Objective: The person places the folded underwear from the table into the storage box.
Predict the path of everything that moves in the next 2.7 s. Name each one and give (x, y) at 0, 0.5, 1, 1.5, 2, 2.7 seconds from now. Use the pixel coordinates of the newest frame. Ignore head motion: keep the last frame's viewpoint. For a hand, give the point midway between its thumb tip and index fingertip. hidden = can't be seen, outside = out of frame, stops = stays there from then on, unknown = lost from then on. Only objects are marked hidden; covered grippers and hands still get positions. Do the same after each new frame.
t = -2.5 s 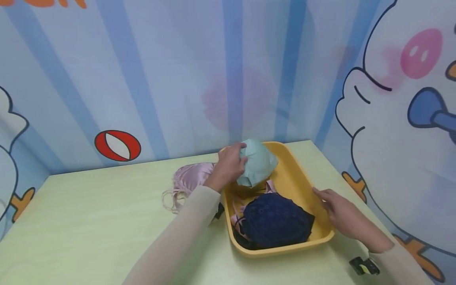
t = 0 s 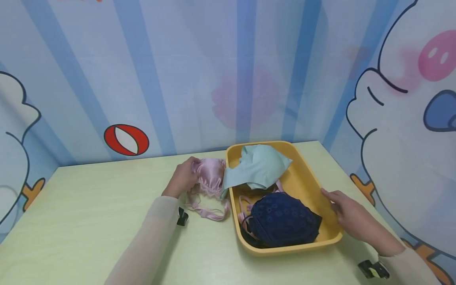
pink satin bra: (209, 177) (210, 178) (211, 178) (210, 175) (194, 154) hidden
left hand: (200, 166) (205, 166) (206, 167) (202, 163) (186, 148) unknown

